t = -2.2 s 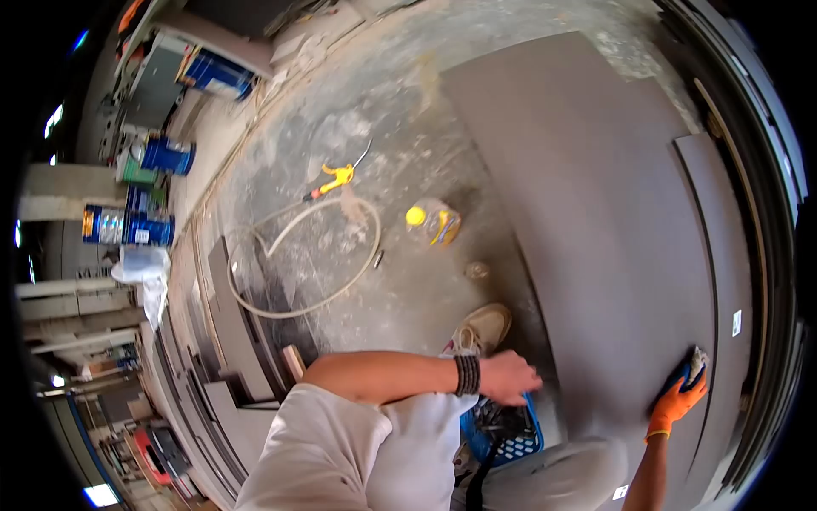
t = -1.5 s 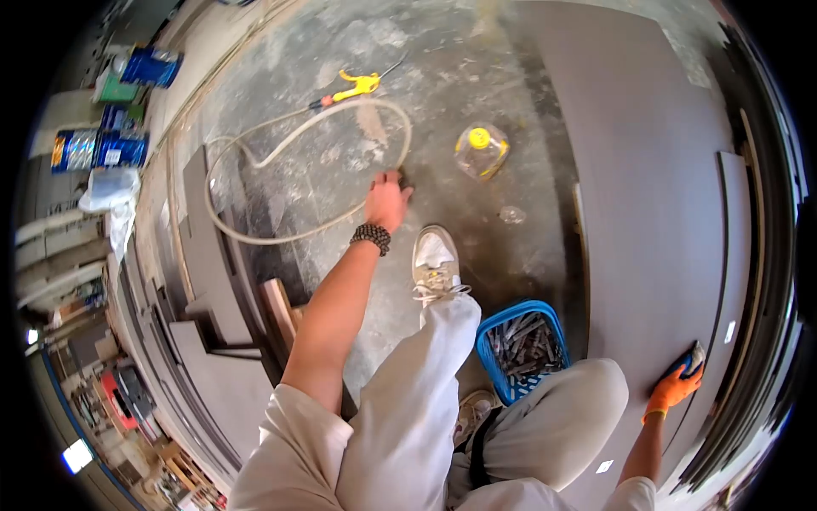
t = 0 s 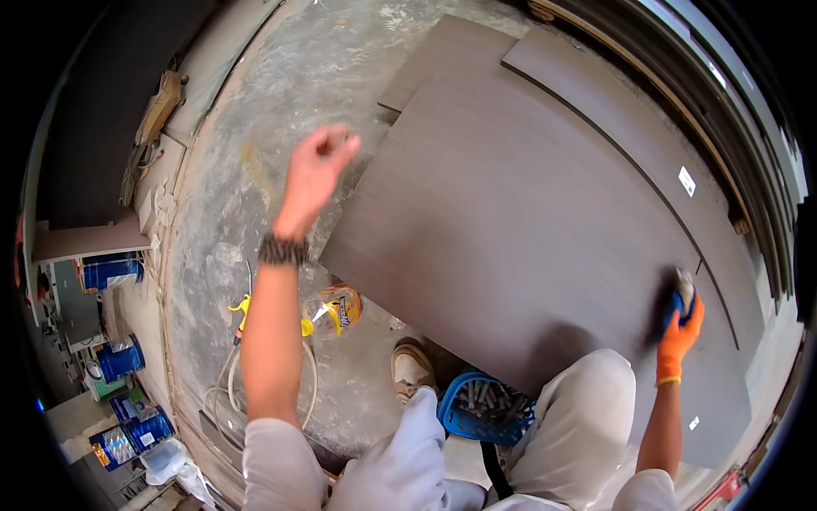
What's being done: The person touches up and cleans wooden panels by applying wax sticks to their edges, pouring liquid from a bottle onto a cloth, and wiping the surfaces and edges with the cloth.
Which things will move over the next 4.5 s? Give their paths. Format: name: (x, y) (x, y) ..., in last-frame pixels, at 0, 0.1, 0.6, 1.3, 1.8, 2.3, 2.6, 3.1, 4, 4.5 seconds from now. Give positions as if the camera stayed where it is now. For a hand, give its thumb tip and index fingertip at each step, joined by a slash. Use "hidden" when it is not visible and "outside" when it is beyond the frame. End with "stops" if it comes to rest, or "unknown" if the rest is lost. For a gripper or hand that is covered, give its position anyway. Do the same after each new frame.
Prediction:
crumpled beige cloth: (684, 289) (649, 250) (642, 248) stops
small dark wax stick: (346, 138) (378, 76) (431, 66) hidden hidden (385, 58) (420, 63) (421, 64) (421, 64) (440, 76)
left hand: (355, 143)/(350, 138) (392, 83)/(386, 81) (430, 69)/(434, 66) (421, 69)/(431, 70) (416, 74)/(431, 72) (397, 66)/(403, 63) (428, 69)/(428, 71) (424, 70)/(431, 68) (427, 67)/(420, 74) (435, 77)/(433, 73)
right hand: (679, 311)/(692, 289) (648, 282)/(660, 252) (638, 275)/(653, 247) (637, 274)/(653, 248) (637, 279)/(652, 249) (637, 279)/(652, 248) (637, 280)/(650, 250) (639, 278)/(652, 246) (638, 275)/(653, 245) (641, 281)/(653, 246)

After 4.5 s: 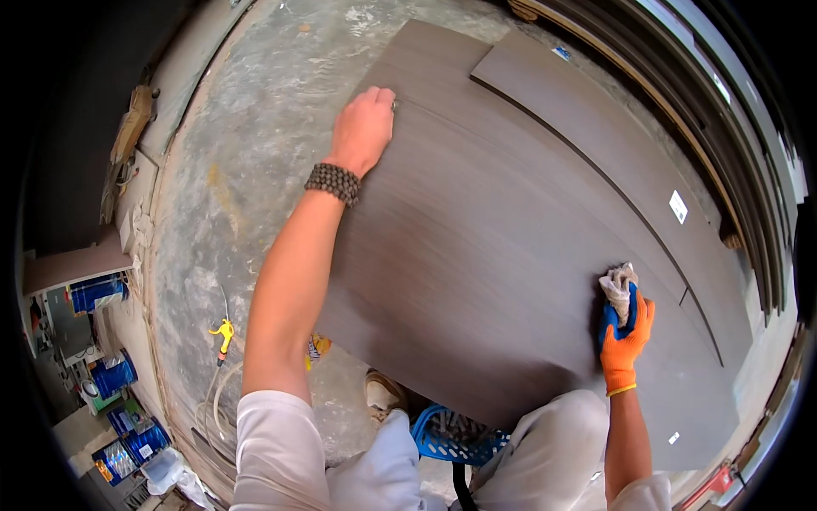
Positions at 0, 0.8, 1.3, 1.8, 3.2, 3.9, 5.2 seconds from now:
crumpled beige cloth: (619, 289) (593, 212) (571, 416) (634, 489) hidden hidden hidden
long gray-brown wooden panel: (543, 278) (543, 278) (547, 319) (599, 381) (696, 412) (729, 395) hidden
left hand: (390, 104)/(389, 97) (450, 452)/(449, 445) (447, 395)/(452, 383) (483, 436)/(466, 422) (640, 427)/(620, 408) (774, 397)/(760, 390) unknown
right hand: (616, 324)/(633, 288) (592, 231)/(609, 205) (575, 431)/(575, 404) (648, 492)/(640, 477) unknown

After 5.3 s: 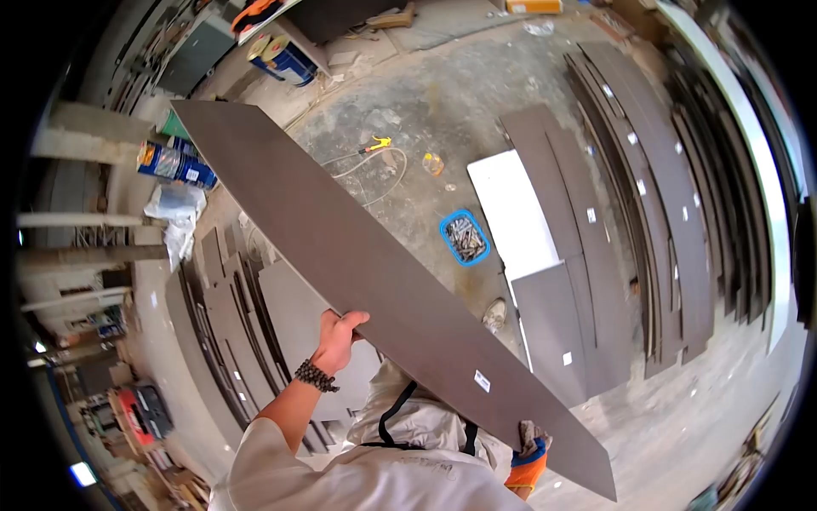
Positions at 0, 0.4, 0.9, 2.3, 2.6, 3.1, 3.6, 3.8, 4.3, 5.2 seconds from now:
crumpled beige cloth: (529, 437) (500, 420) (467, 329) (271, 334) (253, 324) (302, 264) (269, 313) (281, 336) (249, 253) (262, 210)
long gray-brown wooden panel: (383, 291) (304, 324) (304, 391) (279, 348) (265, 331) (279, 306) (309, 320) (297, 229) stops
left hand: (365, 315)/(368, 310) (276, 344)/(284, 342) (277, 419)/(282, 414) (293, 405)/(294, 408) (267, 355)/(269, 355) (268, 337)/(268, 337) (324, 343)/(313, 363) (324, 343)/(313, 364) (337, 354)/(320, 369) (254, 233)/(261, 240)
right hand: (529, 438)/(534, 432) (495, 424)/(492, 416) (464, 319)/(462, 308) (263, 330)/(267, 324) (247, 317)/(253, 315) (297, 263)/(302, 259) (278, 319)/(271, 316) (290, 339)/(283, 340) (254, 253)/(250, 253) (267, 216)/(261, 211)

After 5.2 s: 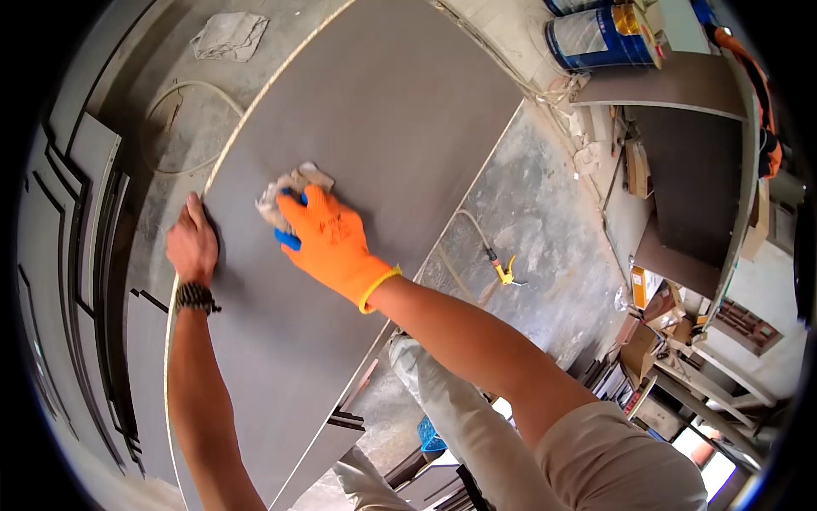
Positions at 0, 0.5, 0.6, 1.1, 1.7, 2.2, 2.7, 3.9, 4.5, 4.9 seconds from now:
crumpled beige cloth: (288, 192) (325, 73) (333, 53) (430, 81) (492, 143) (352, 340) (219, 250) (180, 471) outside outside
left hand: (196, 194)/(196, 208) (261, 270)/(225, 250) (261, 267)/(224, 248) (259, 264)/(223, 245) (262, 263)/(226, 245) (260, 270)/(227, 250) (246, 437)/(225, 426) outside outside outside
right hand: (287, 236)/(284, 199) (260, 153)/(264, 132) (310, 86)/(318, 67) (425, 92)/(437, 86) (491, 145)/(503, 140) (376, 360)/(362, 357) (232, 268)/(224, 242) (194, 476)/(180, 470) outside outside

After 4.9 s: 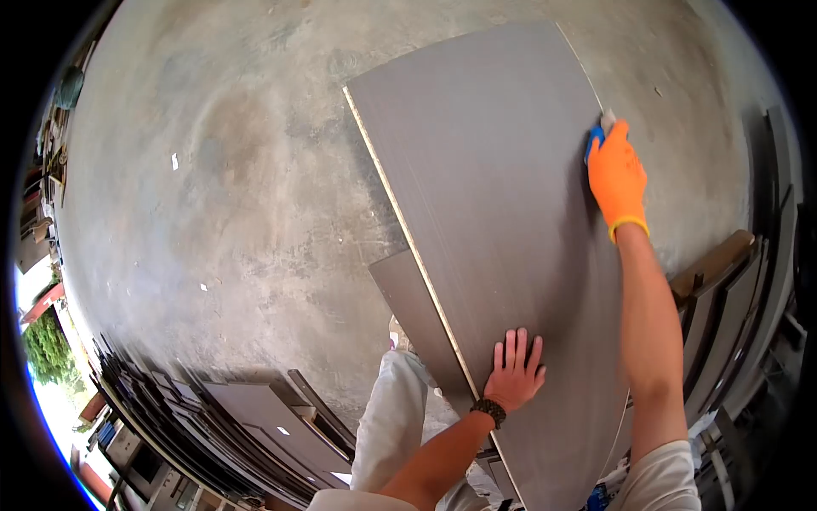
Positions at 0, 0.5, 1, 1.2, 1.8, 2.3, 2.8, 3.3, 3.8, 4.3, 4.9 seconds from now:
crumpled beige cloth: (606, 123) (358, 76) (398, 164) (417, 206) (517, 456) (529, 501) outside (520, 499) outside (406, 507) outside
left hand: (541, 368)/(535, 337) (528, 369)/(532, 343) (536, 366)/(542, 336) (542, 371)/(543, 339) (510, 499)/(515, 487) (537, 496)/(549, 496) (527, 499)/(537, 497) (525, 497)/(537, 494) outside (416, 496)/(420, 495) (419, 482)/(420, 479)
right hand: (597, 139)/(613, 136) (337, 106)/(343, 97) (359, 136)/(357, 97) (410, 246)/(412, 228) (499, 470)/(513, 463) (524, 497)/(526, 500) (529, 509)/(528, 509) (519, 501)/(519, 501) outside/(439, 510) outside/(404, 506) outside/(402, 509)

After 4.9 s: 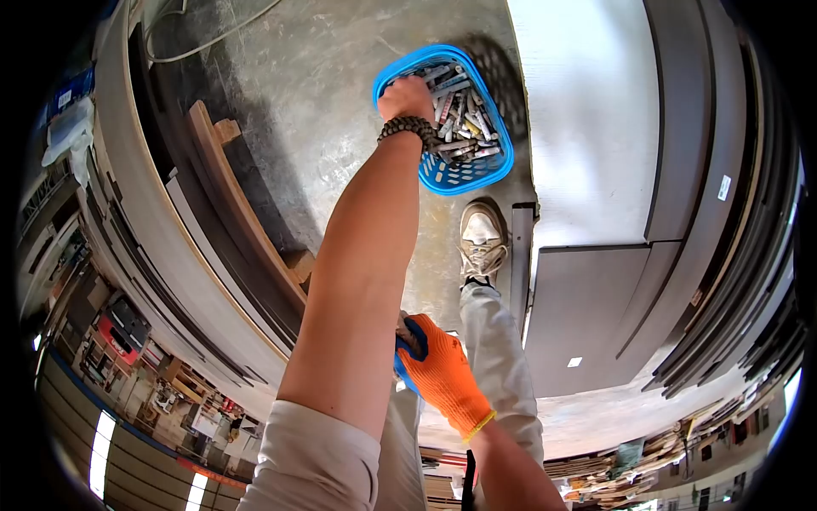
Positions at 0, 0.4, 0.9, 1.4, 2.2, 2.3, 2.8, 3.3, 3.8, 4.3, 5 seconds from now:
crumpled beige cloth: (405, 332) (386, 363) (371, 386) (333, 441) (350, 448) (353, 443) (357, 438) stops
small gray wax stick: hidden hidden (298, 369) (386, 446) (387, 459) (387, 453) (384, 441) (379, 440) (384, 437) (383, 437) hidden
left hand: (418, 93)/(416, 95) (440, 113)/(433, 121) (300, 376)/(299, 364) (380, 445)/(382, 441) (384, 460)/(385, 457) (384, 453)/(385, 451) (384, 442)/(383, 440) (379, 440)/(379, 440) (381, 437)/(381, 436) stops
right hand: (394, 348)/(404, 325) (385, 349)/(393, 328) (368, 389)/(373, 373) (328, 444)/(329, 434) (348, 450)/(346, 443) (352, 445)/(348, 439) (357, 439)/(351, 439) stops

